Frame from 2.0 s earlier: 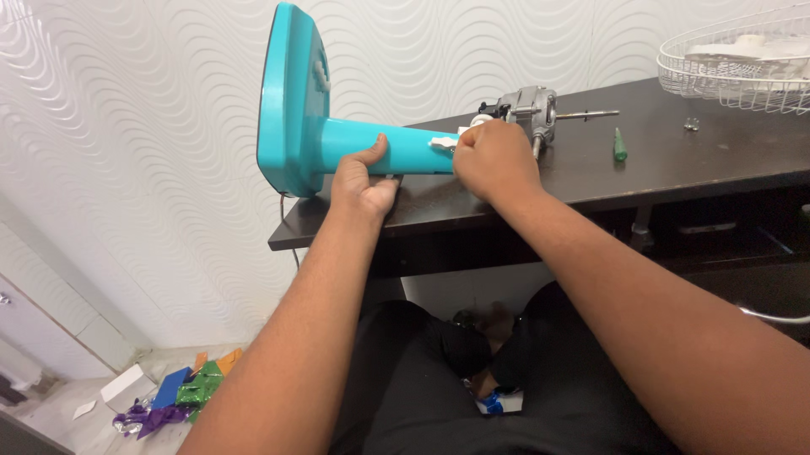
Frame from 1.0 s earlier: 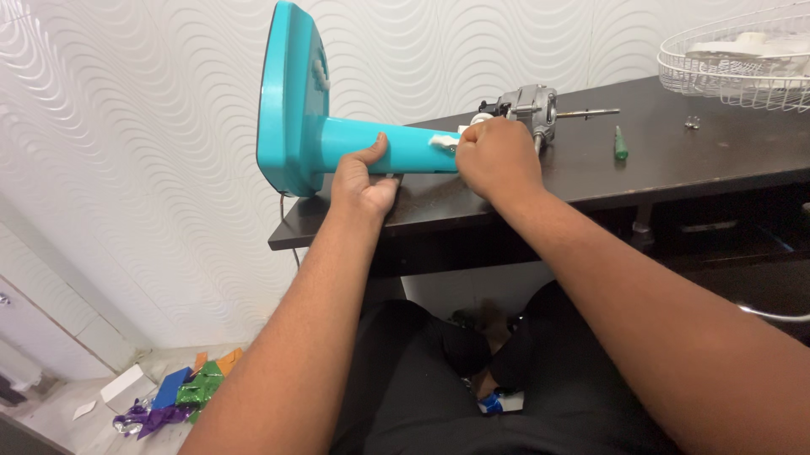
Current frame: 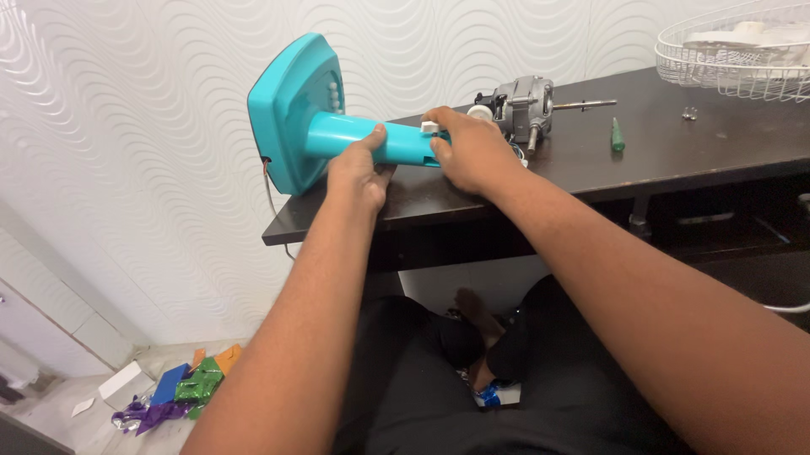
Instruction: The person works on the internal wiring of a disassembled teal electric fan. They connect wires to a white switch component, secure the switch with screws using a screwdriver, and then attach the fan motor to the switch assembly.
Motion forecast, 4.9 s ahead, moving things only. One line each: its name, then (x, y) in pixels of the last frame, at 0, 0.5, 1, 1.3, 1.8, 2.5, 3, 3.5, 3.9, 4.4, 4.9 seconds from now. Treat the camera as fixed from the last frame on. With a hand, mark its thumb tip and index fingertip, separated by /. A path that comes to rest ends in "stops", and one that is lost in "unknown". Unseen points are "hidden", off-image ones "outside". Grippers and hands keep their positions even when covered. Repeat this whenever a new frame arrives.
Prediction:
left hand: (380, 125)/(366, 129) (431, 109)/(409, 102) (432, 122)/(418, 130) (431, 125)/(428, 132) (421, 119)/(421, 121) (433, 119)/(426, 126) (420, 137)/(417, 126) (422, 129)/(427, 122) (426, 117)/(423, 125) (420, 121)/(415, 126) (410, 135)/(416, 127)
right hand: (435, 145)/(428, 119) (433, 143)/(446, 116) (439, 153)/(451, 138) (440, 149)/(442, 117) (448, 147)/(440, 116) (451, 147)/(442, 128) (453, 153)/(444, 139) (453, 146)/(441, 119) (454, 146)/(445, 131) (454, 137)/(437, 127) (439, 145)/(431, 143)

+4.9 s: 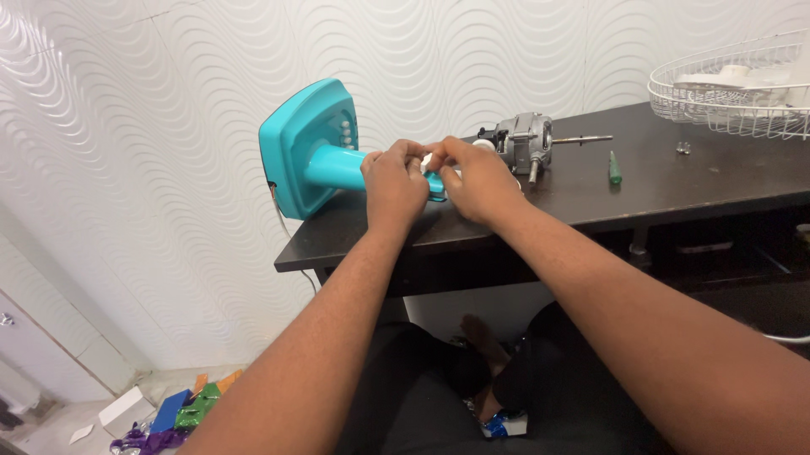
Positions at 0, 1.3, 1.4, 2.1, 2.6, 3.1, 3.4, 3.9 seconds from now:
teal fan stand: (325, 162) (326, 134) (326, 136) stops
left hand: (415, 160)/(421, 152) (389, 149)/(384, 156) stops
right hand: (442, 170)/(435, 167) (422, 179)/(410, 149) (416, 183)/(414, 148) (421, 167)/(436, 133) (467, 154)/(446, 145) (470, 152)/(449, 134) (472, 158)/(447, 143) (466, 159)/(439, 136)

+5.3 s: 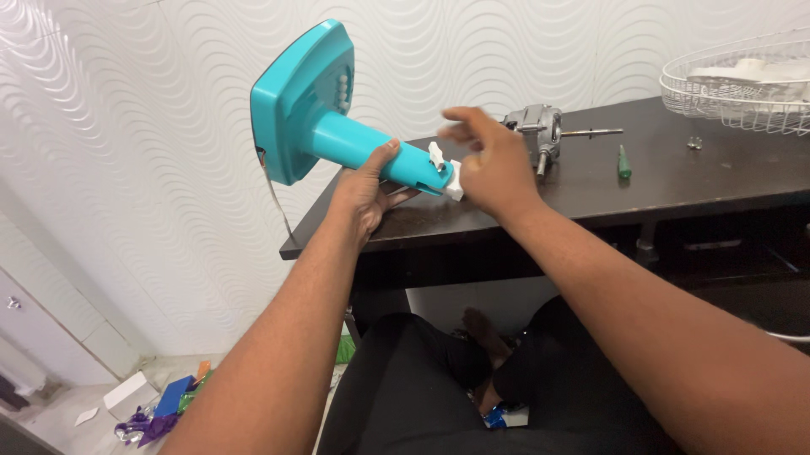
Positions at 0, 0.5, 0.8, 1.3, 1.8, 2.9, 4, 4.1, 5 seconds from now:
teal fan stand: (327, 129) (328, 130) (323, 130) (323, 130) (323, 127) (326, 127) (313, 136) (309, 140) (314, 133)
white wing screw: (437, 155) (436, 155) (431, 154) (433, 153) (430, 151) (436, 155) (420, 149) (415, 145) (426, 153)
metal fan motor: (537, 133) (537, 133) (537, 133) (537, 133) (537, 133) (537, 133) (512, 131) (509, 132) (555, 54)
left hand: (393, 143)/(382, 148) (394, 144)/(385, 148) (393, 142)/(385, 148) (392, 142)/(383, 148) (393, 142)/(381, 146) (394, 142)/(381, 148) (376, 145)/(367, 150) (373, 143)/(366, 150) (381, 144)/(370, 147)
right hand: (476, 155)/(445, 109) (479, 154)/(451, 120) (478, 150)/(453, 141) (472, 148)/(449, 129) (435, 160)/(428, 136) (459, 158)/(451, 169) (494, 151)/(530, 106) (489, 155)/(534, 109) (520, 72)/(585, 45)

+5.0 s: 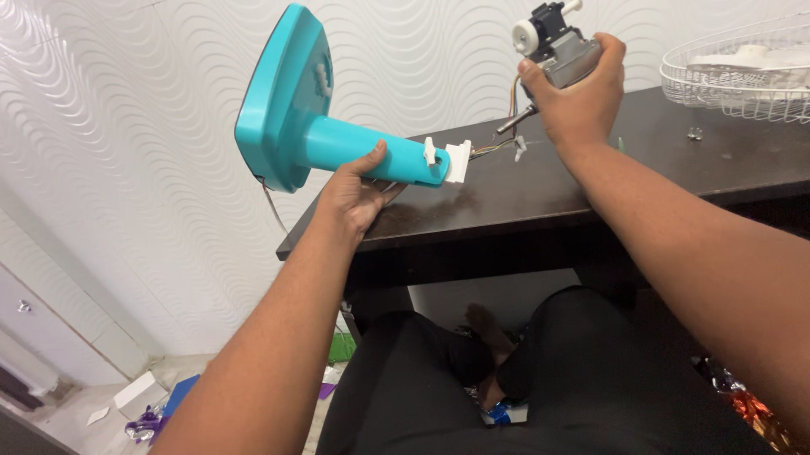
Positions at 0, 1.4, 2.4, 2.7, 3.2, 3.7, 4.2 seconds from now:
white wing screw: (429, 152) (412, 127) (416, 126) (417, 125) (410, 119) (409, 117) (402, 108)
metal fan motor: (559, 51) (589, 60) (553, 101) (551, 89) (549, 89) (547, 90) (541, 89)
left hand: (383, 144)/(373, 146) (373, 133)/(372, 144) (376, 132)/(374, 141) (377, 130)/(378, 141) (371, 129)/(370, 137) (369, 128)/(369, 137) (364, 124)/(366, 131)
right hand: (524, 69)/(592, 41) (559, 60)/(596, 69) (510, 135)/(547, 89) (511, 113)/(564, 36) (511, 103)/(562, 40) (519, 105)/(565, 46) (518, 107)/(564, 46)

